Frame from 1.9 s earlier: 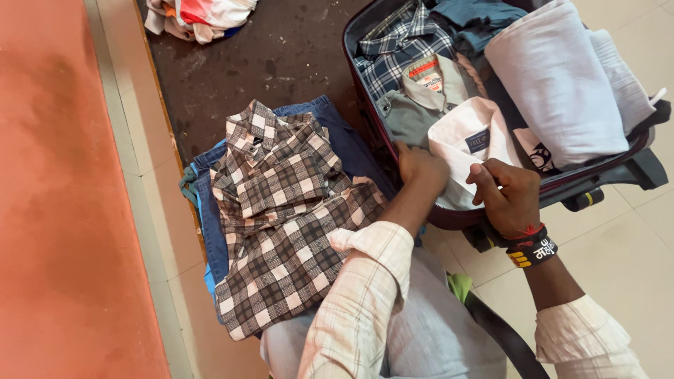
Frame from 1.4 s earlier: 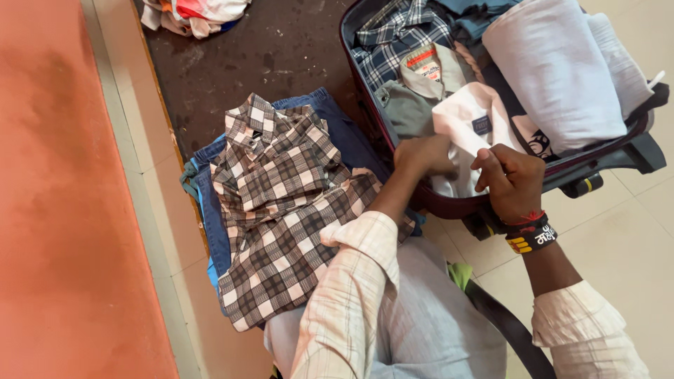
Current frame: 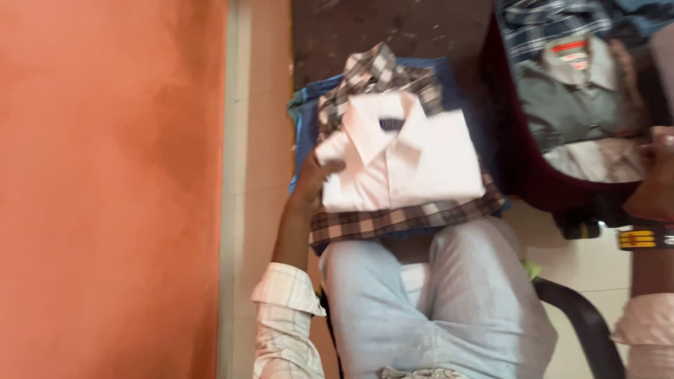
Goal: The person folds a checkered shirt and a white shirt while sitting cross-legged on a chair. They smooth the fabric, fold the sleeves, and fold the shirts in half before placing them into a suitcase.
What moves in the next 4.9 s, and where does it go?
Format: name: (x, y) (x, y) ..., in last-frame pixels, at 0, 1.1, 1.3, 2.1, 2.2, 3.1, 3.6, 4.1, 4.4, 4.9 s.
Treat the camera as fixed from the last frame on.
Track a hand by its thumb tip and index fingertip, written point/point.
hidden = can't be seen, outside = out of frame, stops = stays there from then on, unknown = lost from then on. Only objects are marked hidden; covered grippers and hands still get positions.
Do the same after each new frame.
white button-up shirt: (402, 158) (403, 177) (400, 176) (402, 173) (404, 175) (409, 231) (407, 231) (407, 227) (408, 230) (408, 221)
left hand: (343, 164)/(336, 145) (356, 203)/(345, 187) (347, 186)/(332, 181) (363, 174)/(353, 165) (363, 190)/(353, 176) (374, 299)/(387, 280) (355, 246)/(376, 230) (374, 227)/(372, 223) (387, 258)/(384, 247) (382, 285)/(399, 260)
right hand: (652, 149)/(648, 152) (466, 188)/(468, 186) (461, 175)/(469, 162) (445, 156)/(455, 144) (456, 175)/(466, 163) (485, 277)/(457, 248) (479, 233)/(449, 219) (447, 208)/(438, 194) (464, 232)/(475, 228) (477, 265)/(464, 245)

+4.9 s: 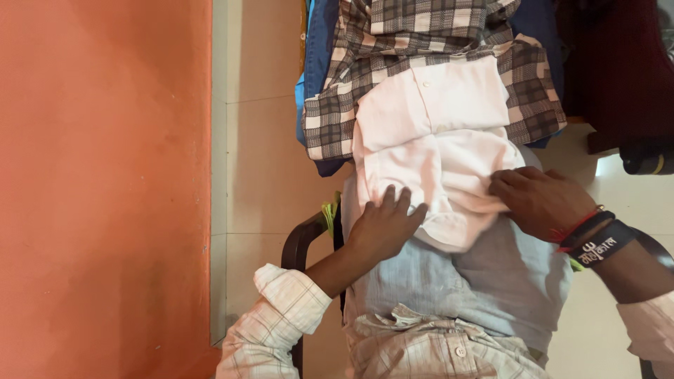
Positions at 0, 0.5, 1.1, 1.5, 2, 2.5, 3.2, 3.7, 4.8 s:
white button-up shirt: (437, 156) (437, 183) (439, 188) (439, 193) (432, 155) (432, 157) (423, 114) (424, 114) (420, 109)
left hand: (399, 227)/(421, 200) (406, 228)/(408, 198) (382, 144)/(378, 135) (382, 142)/(380, 139) (378, 127)/(363, 99) (388, 96)/(376, 52) (380, 19)/outside (398, 17)/outside (381, 188)/(363, 161)
right hand: (510, 210)/(497, 187) (500, 220)/(493, 205) (494, 129)/(495, 120) (494, 122)/(499, 125) (484, 117)/(506, 65) (454, 85)/(466, 47) (464, 24)/outside (433, 4)/outside (441, 164)/(431, 131)

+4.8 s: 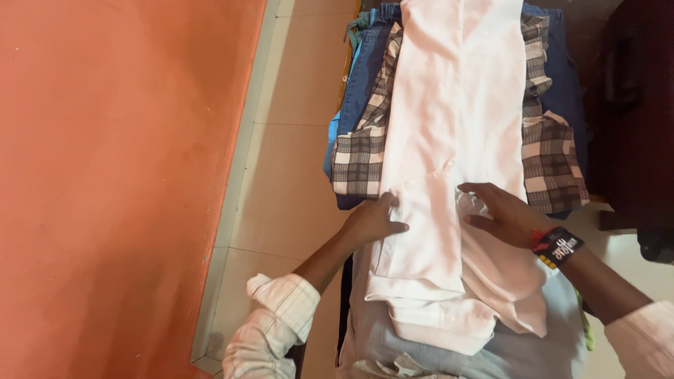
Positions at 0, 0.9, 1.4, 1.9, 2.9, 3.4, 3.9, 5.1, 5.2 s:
white button-up shirt: (455, 163) (456, 166) (438, 146) (438, 159) (428, 168) (434, 169) (460, 167) stops
left hand: (404, 229)/(390, 200) (392, 201)/(387, 200) (312, 197)/(301, 200) (307, 188)/(302, 191) (393, 187)/(379, 159) (460, 79)/(440, 61) (559, 26)/(545, 28) (375, 265)/(384, 258) (375, 255)/(382, 245)
right hand: (468, 219)/(463, 186) (453, 108)/(456, 82) (388, 57)/(400, 25) (432, 153)/(424, 127) (492, 239)/(492, 218) (506, 279)/(495, 246) (574, 314)/(555, 282) (537, 306)/(526, 275) (539, 296)/(534, 276)

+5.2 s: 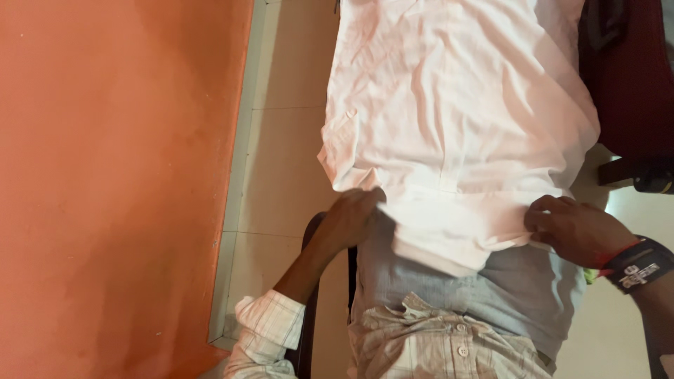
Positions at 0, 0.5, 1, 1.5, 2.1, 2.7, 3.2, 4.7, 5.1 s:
white button-up shirt: (455, 116) (457, 130) (459, 118) (456, 114) (452, 71) (451, 85) (458, 180) (459, 58) (451, 51)
left hand: (372, 213)/(378, 202) (375, 228)/(363, 207) (332, 201)/(334, 187) (344, 205)/(349, 188) (354, 133)/(352, 133) (381, 170)/(378, 158) (343, 198)/(350, 190) (338, 128)/(327, 129) (319, 109)/(322, 113)
right hand: (536, 240)/(530, 223) (558, 230)/(553, 196) (596, 195)/(578, 177) (591, 179)/(583, 173) (574, 124)/(565, 119) (519, 166)/(528, 148) (535, 248)/(518, 229) (561, 145)/(571, 148) (562, 131)/(562, 136)

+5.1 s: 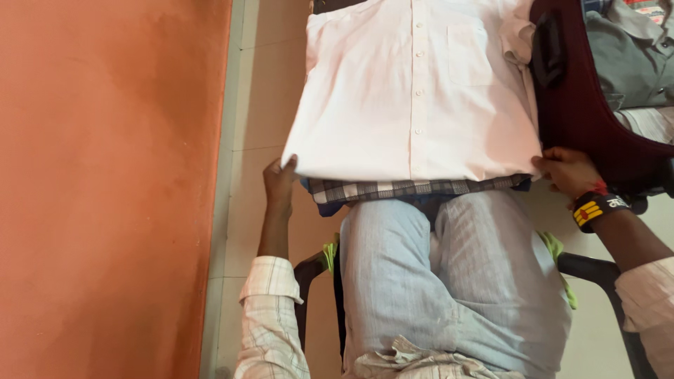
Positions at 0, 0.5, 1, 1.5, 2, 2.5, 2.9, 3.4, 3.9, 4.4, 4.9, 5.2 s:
white button-up shirt: (419, 89) (423, 101) (422, 114) (425, 132) (430, 145) (428, 142) (429, 146) (433, 148) (434, 160) (437, 175) stops
left hand: (296, 155)/(300, 157) (288, 160)/(285, 159) (269, 183)/(268, 178) (284, 223)/(280, 205) (328, 257)/(333, 227) (365, 242)/(375, 234) (384, 265)/(374, 251) (375, 235)/(365, 230) (373, 276)/(372, 258) (390, 324)/(399, 324) (376, 249)/(353, 217) (406, 267)/(399, 228)
right hand: (535, 159)/(535, 162) (572, 133)/(571, 125) (595, 179)/(595, 175) (587, 199)/(603, 190) (542, 246)/(550, 203) (488, 235)/(487, 223) (490, 263)/(490, 244) (509, 234)/(503, 218) (507, 272)/(484, 248) (512, 315)/(495, 286) (501, 279)/(495, 255) (498, 319)/(490, 311)

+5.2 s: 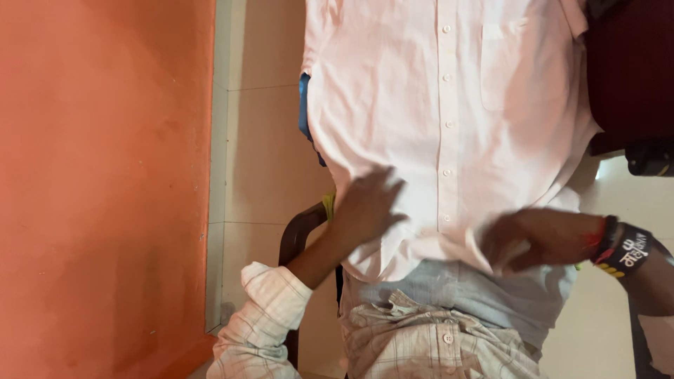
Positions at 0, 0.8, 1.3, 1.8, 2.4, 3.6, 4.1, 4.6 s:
white button-up shirt: (445, 126) (453, 136) (456, 148) (452, 147) (448, 138) stops
left hand: (407, 221)/(401, 180) (437, 241)/(427, 232) (463, 297)/(457, 278) (449, 221)/(433, 214) (450, 211)/(444, 211) (448, 213)/(439, 219) (450, 212)/(441, 218) (447, 205)/(445, 212)
right hand: (500, 273)/(492, 265) (442, 218)/(467, 211) (464, 220)/(475, 220) (464, 213)/(469, 211) (453, 212)/(459, 206) (451, 211)/(466, 213) (457, 211)/(468, 213) (457, 207)/(472, 210)

